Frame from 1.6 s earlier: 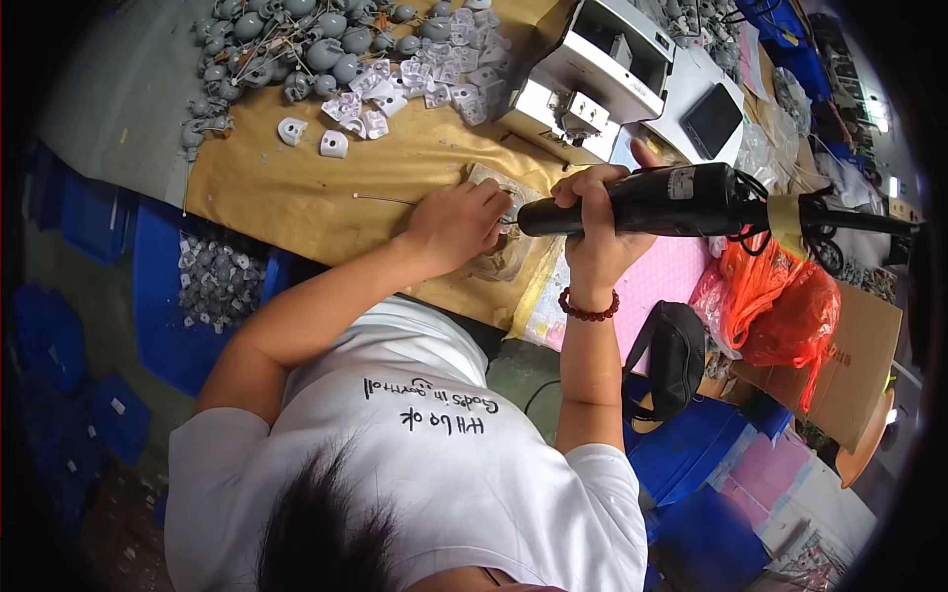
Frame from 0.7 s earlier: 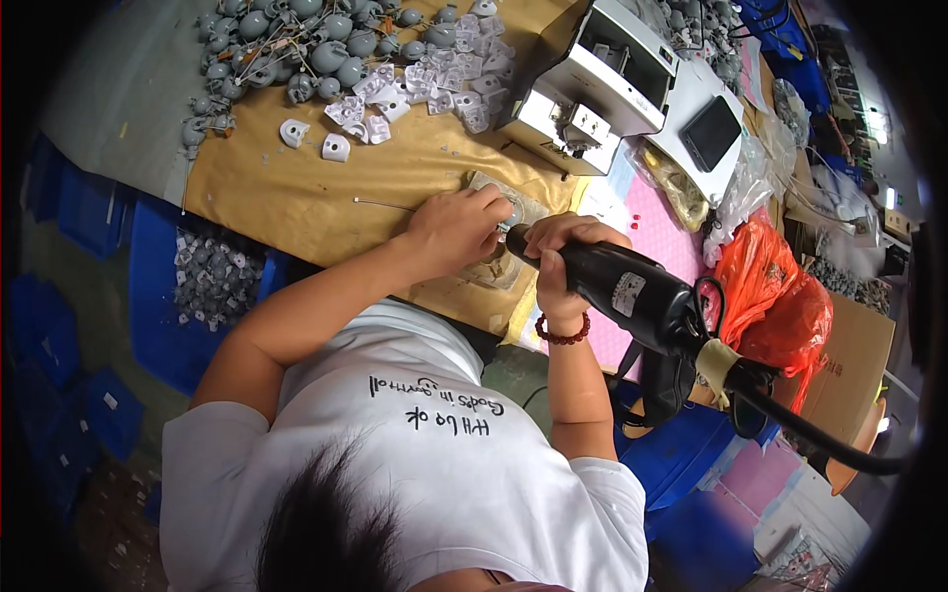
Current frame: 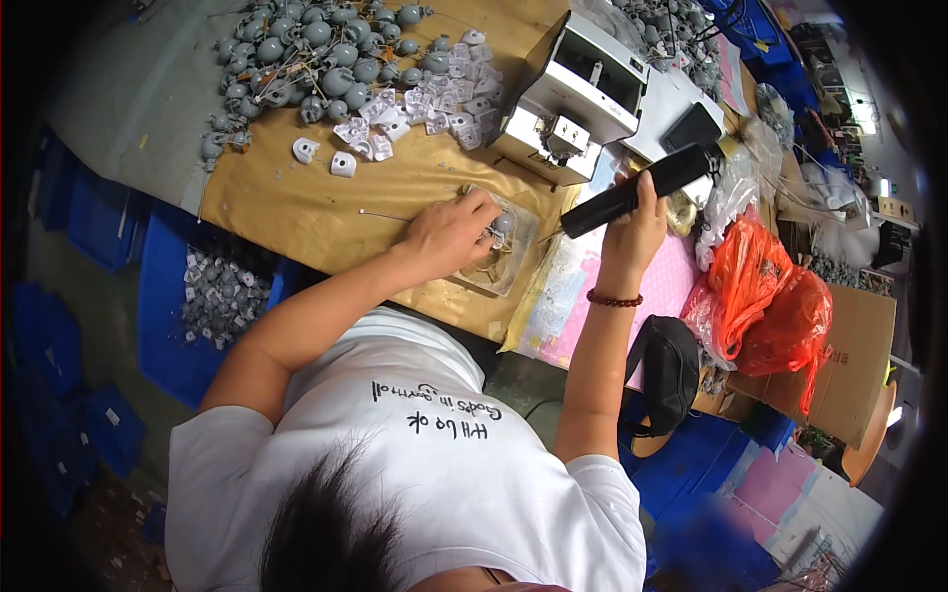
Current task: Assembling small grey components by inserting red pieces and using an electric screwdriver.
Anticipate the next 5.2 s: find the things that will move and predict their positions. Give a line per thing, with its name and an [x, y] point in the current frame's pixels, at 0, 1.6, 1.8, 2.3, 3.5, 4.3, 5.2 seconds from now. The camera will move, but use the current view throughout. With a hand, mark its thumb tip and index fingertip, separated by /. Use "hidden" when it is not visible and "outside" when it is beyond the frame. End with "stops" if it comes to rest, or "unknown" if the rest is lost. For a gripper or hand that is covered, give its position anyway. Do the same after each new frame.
black electric screwdriver: [637, 191] [614, 157] stops
grey ball component with cord: hidden hidden hidden hidden [465, 245] [461, 268] [466, 212]
white plastic shell: [344, 164] [363, 201] [379, 204] [489, 235] [494, 239] [491, 226] [490, 230]
small red piece: hidden [625, 228] [623, 233] hidden [491, 239] [488, 229] [487, 232]
left hand: [486, 243]/[496, 217] [365, 213]/[369, 190] [378, 216]/[383, 196] [485, 248]/[493, 227] [513, 217]/[522, 217] [468, 283]/[476, 257] [482, 223]/[484, 209]
right hand: [643, 185]/[644, 176] [621, 242]/[623, 236] [616, 241]/[619, 236] [504, 236]/[511, 235] [523, 229]/[531, 202] [498, 252]/[492, 231] [512, 257]/[499, 240]

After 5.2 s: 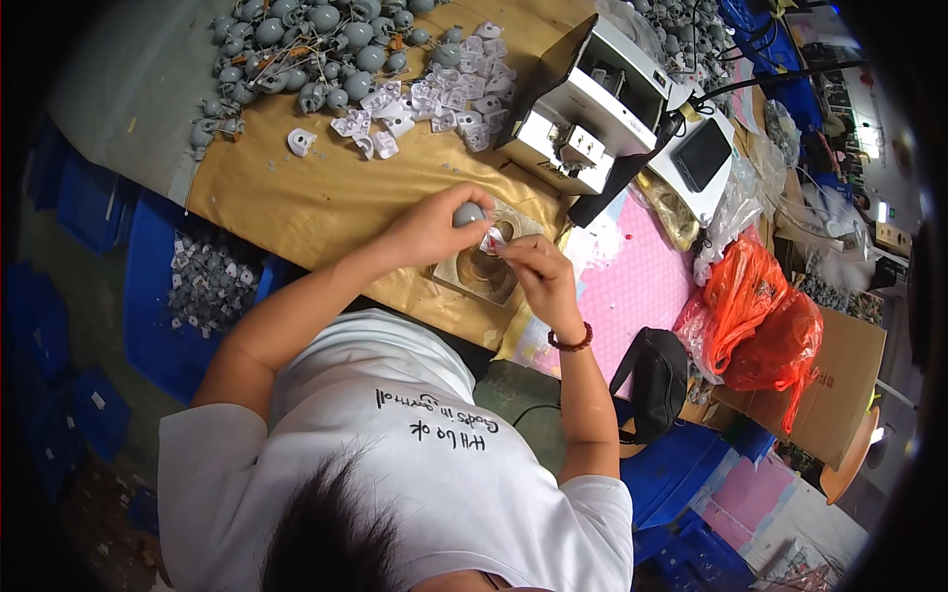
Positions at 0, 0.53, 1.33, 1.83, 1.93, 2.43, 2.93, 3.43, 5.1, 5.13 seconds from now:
black electric screwdriver: [625, 172] [625, 172] [625, 172] [625, 172] [625, 172] [625, 172] [625, 172] [625, 172] [668, 142] [666, 153]
grey ball component with cord: [468, 218] [469, 230] [543, 247] [544, 234] [539, 234] [508, 234] [538, 238] [509, 235] [497, 234] [496, 234]
left hand: [485, 231]/[488, 215] [476, 239]/[488, 220] [470, 263]/[491, 245] [470, 263]/[487, 247] [469, 263]/[486, 247] [468, 263]/[485, 250] [466, 265]/[484, 251] [464, 265]/[479, 253] [489, 250]/[500, 231] [489, 250]/[502, 230]
right hand: [513, 267]/[501, 249] [504, 273]/[495, 242] [536, 255]/[546, 236] [538, 238]/[544, 218] [536, 241]/[539, 219] [502, 245]/[514, 236] [520, 246]/[538, 235] [501, 248]/[519, 238] [621, 116]/[647, 100] [616, 132]/[647, 110]

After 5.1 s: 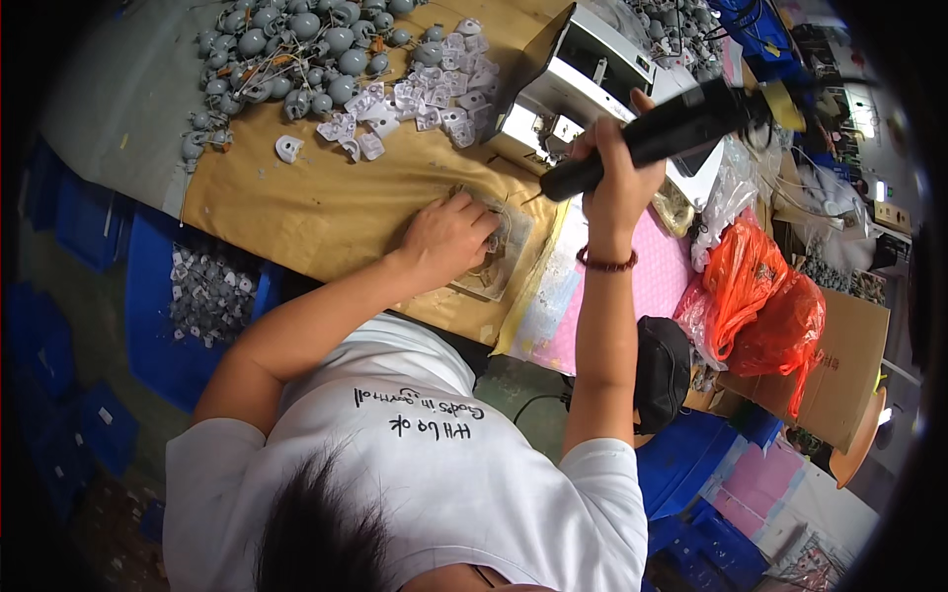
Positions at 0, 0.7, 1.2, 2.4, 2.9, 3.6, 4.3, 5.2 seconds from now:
black electric screwdriver: [652, 138] [620, 256] [601, 276] [613, 158] stops
grey ball component with cord: [487, 229] [489, 234] [492, 235] [502, 215] hidden hidden hidden hidden
white plastic shell: [287, 148] [287, 148] [287, 148] [287, 148] [287, 148] [471, 236] [479, 237] [484, 239]
left hand: [481, 246]/[493, 224] [480, 246]/[489, 229] [479, 246]/[490, 228] [483, 234]/[496, 211] [260, 207]/[259, 179] [447, 247]/[460, 227] [470, 244]/[478, 222] outside
right hand: [599, 120]/[631, 96] [526, 231]/[580, 202] [508, 244]/[552, 223] [535, 187]/[526, 182] [586, 227]/[586, 220] [577, 233]/[576, 222] [485, 252]/[488, 245] [505, 258]/[515, 242]

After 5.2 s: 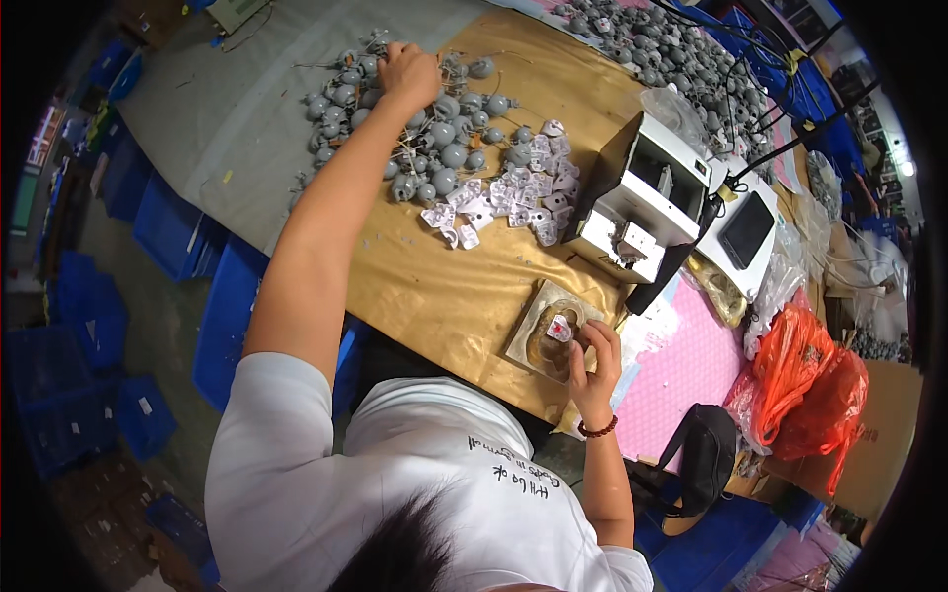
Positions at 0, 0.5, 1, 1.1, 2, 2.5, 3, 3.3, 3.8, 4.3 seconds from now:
black electric screwdriver: [677, 255] [677, 255] [677, 255] [677, 255] [677, 255] [677, 255] [677, 255] [677, 255] [677, 255] [706, 266]
grey ball component with cord: [388, 56] [450, 155] [543, 330] [520, 330] [557, 341] [605, 356] [619, 327] [578, 325] [571, 316] [565, 319]
left hand: [444, 67]/[430, 65] [571, 150]/[565, 154] [550, 342]/[572, 299] [536, 347]/[550, 320] [534, 346]/[562, 326] [530, 346]/[561, 329] [530, 344]/[560, 330] [532, 343]/[555, 332] [551, 337]/[568, 316] [551, 333]/[568, 317]
right hand: [576, 346]/[586, 333] [596, 282]/[608, 238] [584, 341]/[579, 319] [584, 340]/[581, 326] [574, 359]/[570, 333] [600, 356]/[607, 343] [621, 330]/[621, 313] [574, 329]/[582, 329] [563, 325]/[584, 307] [690, 263]/[715, 267]

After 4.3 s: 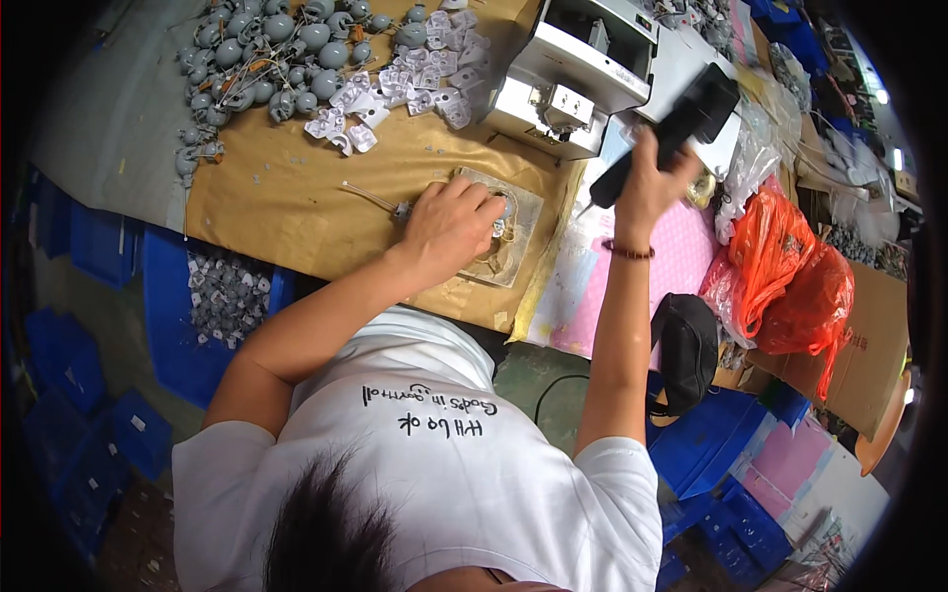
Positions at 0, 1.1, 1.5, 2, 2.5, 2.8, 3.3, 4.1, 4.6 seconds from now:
black electric screwdriver: [667, 136] [628, 186] [611, 254] [633, 184] [636, 130] stops
orange plastic bag: [766, 249] [766, 249] [766, 249] [766, 249] [766, 249] [766, 249] [773, 249] [796, 255] [788, 247]
left hand: [483, 231]/[500, 209] [485, 228]/[499, 207] [484, 229]/[497, 210] [485, 228]/[494, 199] [476, 232]/[487, 209] [461, 228]/[477, 209] [258, 259]/[262, 219] [733, 294]/[743, 297] [738, 276]/[739, 276]
right hand: [645, 132]/[677, 138] [550, 178]/[595, 129] [515, 224]/[553, 204] [581, 171]/[597, 157] [511, 210]/[515, 205] [518, 179]/[518, 172] [753, 297]/[759, 308] [772, 275]/[773, 265] [725, 334]/[727, 329]

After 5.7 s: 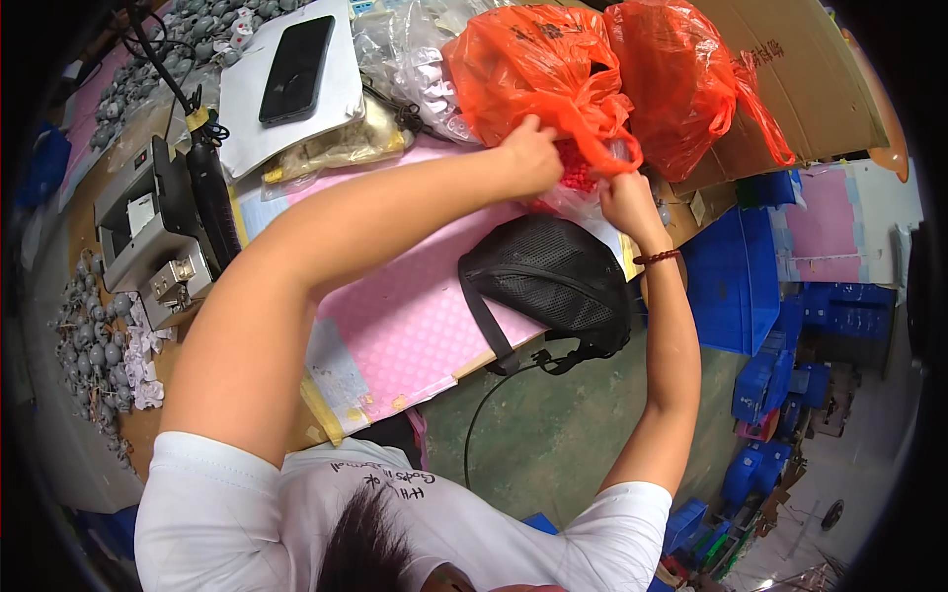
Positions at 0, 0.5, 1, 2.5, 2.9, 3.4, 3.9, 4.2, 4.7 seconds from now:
orange plastic bag: [536, 74] [531, 77] [534, 52] [533, 75] stops
clear bag of red pieces: [575, 185] [572, 159] [566, 159] [548, 182] stops
handful of small red pieces: hidden hidden hidden [589, 173] [554, 183] [365, 249] [353, 263] [359, 262] [358, 277]
left hand: [539, 182]/[537, 175] [579, 167]/[558, 148] [589, 103]/[581, 115] [578, 132]/[584, 134] [535, 142]/[551, 151] [335, 223]/[355, 220] [330, 244]/[350, 241] [336, 245]/[350, 240] [342, 246]/[357, 241]
right hand: [600, 191]/[598, 181] [576, 149]/[574, 132] [588, 140]/[586, 144] [625, 161]/[608, 142] [599, 173]/[575, 161] [396, 216]/[378, 216] [367, 242]/[357, 241] [361, 243]/[361, 238] [379, 239]/[368, 228]

